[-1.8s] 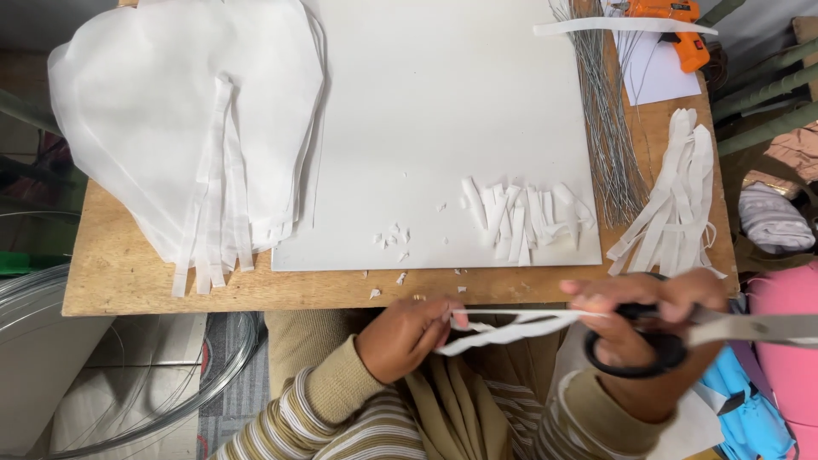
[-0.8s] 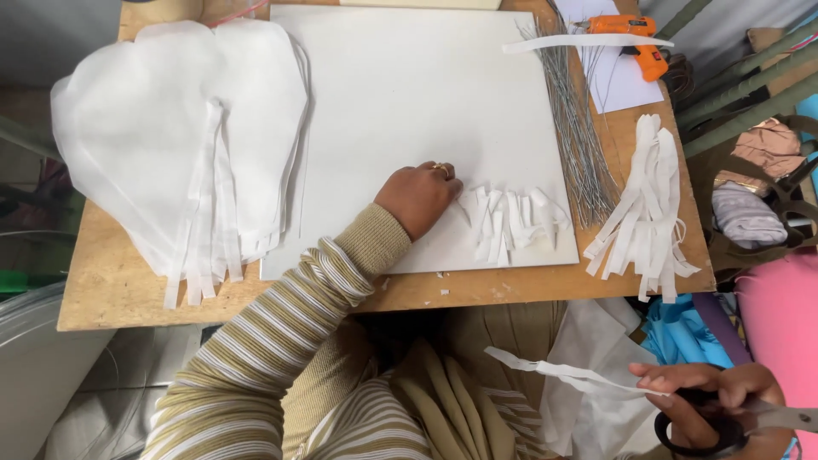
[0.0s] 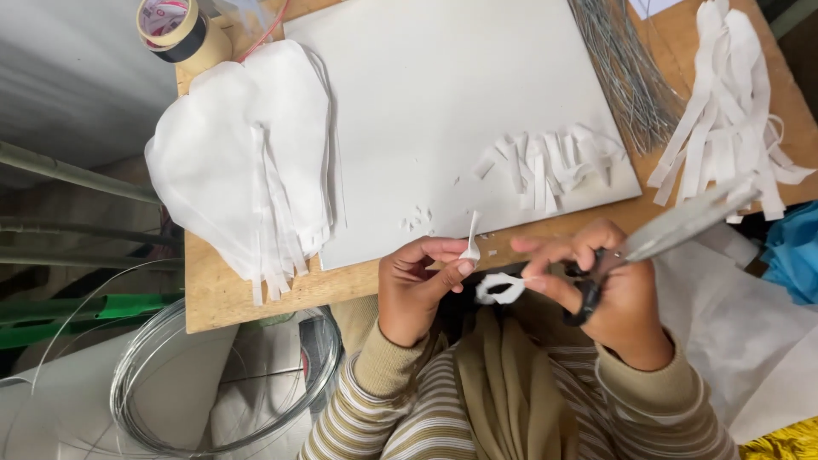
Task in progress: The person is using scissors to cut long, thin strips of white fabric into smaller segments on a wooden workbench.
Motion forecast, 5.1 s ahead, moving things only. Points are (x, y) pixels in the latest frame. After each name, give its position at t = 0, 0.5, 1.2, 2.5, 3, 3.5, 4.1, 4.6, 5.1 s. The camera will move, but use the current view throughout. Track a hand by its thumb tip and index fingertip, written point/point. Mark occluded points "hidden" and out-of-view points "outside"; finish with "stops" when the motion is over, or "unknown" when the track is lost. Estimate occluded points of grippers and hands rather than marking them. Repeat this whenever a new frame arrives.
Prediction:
black-handled scissors: (616, 259) (576, 229) (515, 276) (506, 266) (522, 245) (582, 231) (562, 242) (589, 219) (724, 229)
small bunch of long white fabric strips: (500, 289) (483, 277) (450, 308) (439, 280) (447, 273) (468, 285) (470, 282) (479, 295) (563, 267)
single white fabric strip: (472, 243) (470, 244) (424, 258) hidden hidden hidden hidden hidden hidden
left hand: (472, 263)/(466, 246) (479, 265)/(472, 247) (422, 248)/(426, 225) (440, 269)/(431, 254) (452, 261)/(449, 231) (466, 301)/(459, 298) (468, 289)/(475, 250) (463, 302)/(471, 316) (450, 350)/(450, 359)
right hand: (533, 278)/(584, 267) (497, 258)/(543, 249) (480, 305)/(515, 291) (440, 273)/(483, 269) (449, 256)/(493, 253) (492, 252)/(544, 243) (492, 269)/(535, 249) (504, 250)/(558, 228) (648, 220)/(653, 220)

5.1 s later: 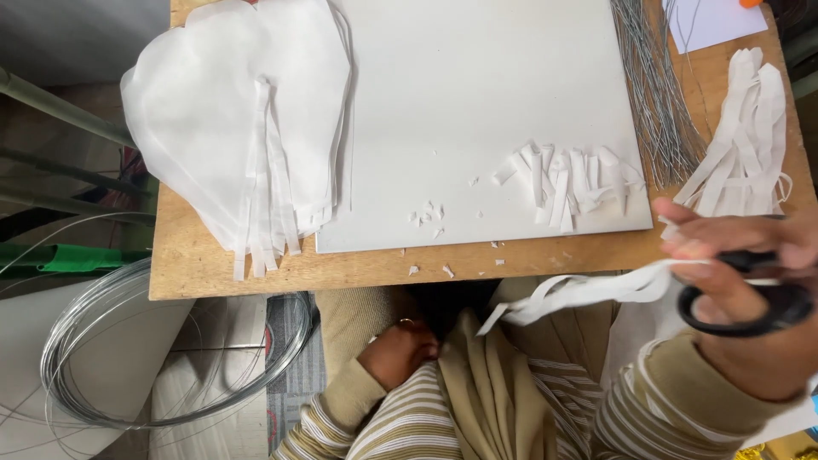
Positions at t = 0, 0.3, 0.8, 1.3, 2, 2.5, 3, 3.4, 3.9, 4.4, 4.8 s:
black-handled scissors: (767, 281) (697, 272) (612, 216) (602, 200) (629, 246) (582, 287) (600, 233) (598, 223) (585, 220) (486, 262) (492, 260)
small bunch of long white fabric strips: (588, 290) (549, 299) (507, 261) (502, 250) (481, 235) (480, 232) (486, 240) (488, 247) (486, 244) (462, 243) (469, 248)
left hand: (437, 350)/(436, 358) (444, 307)/(455, 290) (516, 271)/(535, 234) (504, 247)/(516, 277) (474, 236)/(498, 246) (480, 239)/(490, 263) (481, 245)/(494, 256) (486, 253)/(493, 261) (487, 248)/(485, 246) (463, 233)/(458, 241) (475, 234)/(473, 244)
right hand: (687, 258)/(694, 260) (586, 305)/(622, 290) (518, 247)/(577, 247) (512, 235)/(566, 226) (538, 263)/(576, 241) (495, 280)/(532, 262) (504, 245)/(556, 235) (500, 245)/(549, 229) (500, 246)/(544, 228) (461, 329)/(484, 298) (472, 324)/(490, 303)

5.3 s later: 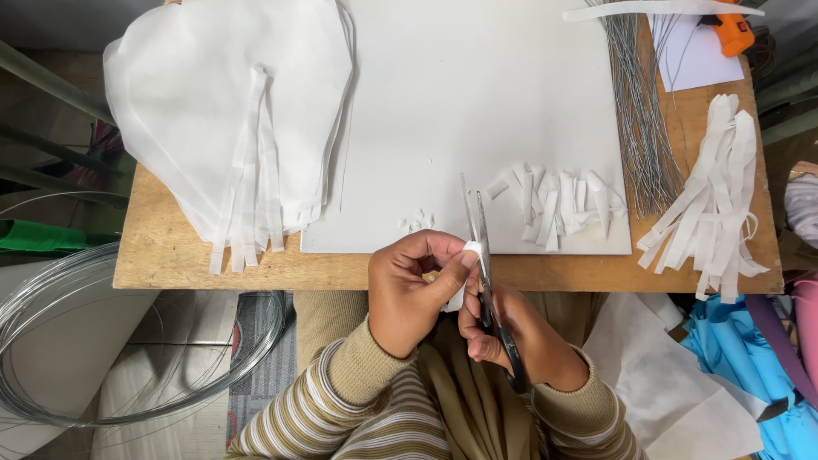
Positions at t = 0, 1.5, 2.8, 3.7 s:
black-handled scissors: (487, 281) (484, 289) (503, 310) (651, 326)
small bunch of long white fabric strips: (467, 264) (414, 292) (352, 304) (251, 153)
left hand: (472, 252)/(472, 261) (464, 271)/(462, 277) (390, 285)/(389, 298) (241, 42)/(243, 60)
right hand: (469, 345)/(480, 320) (473, 363)/(491, 335) (497, 370)/(511, 354) (638, 372)/(622, 364)

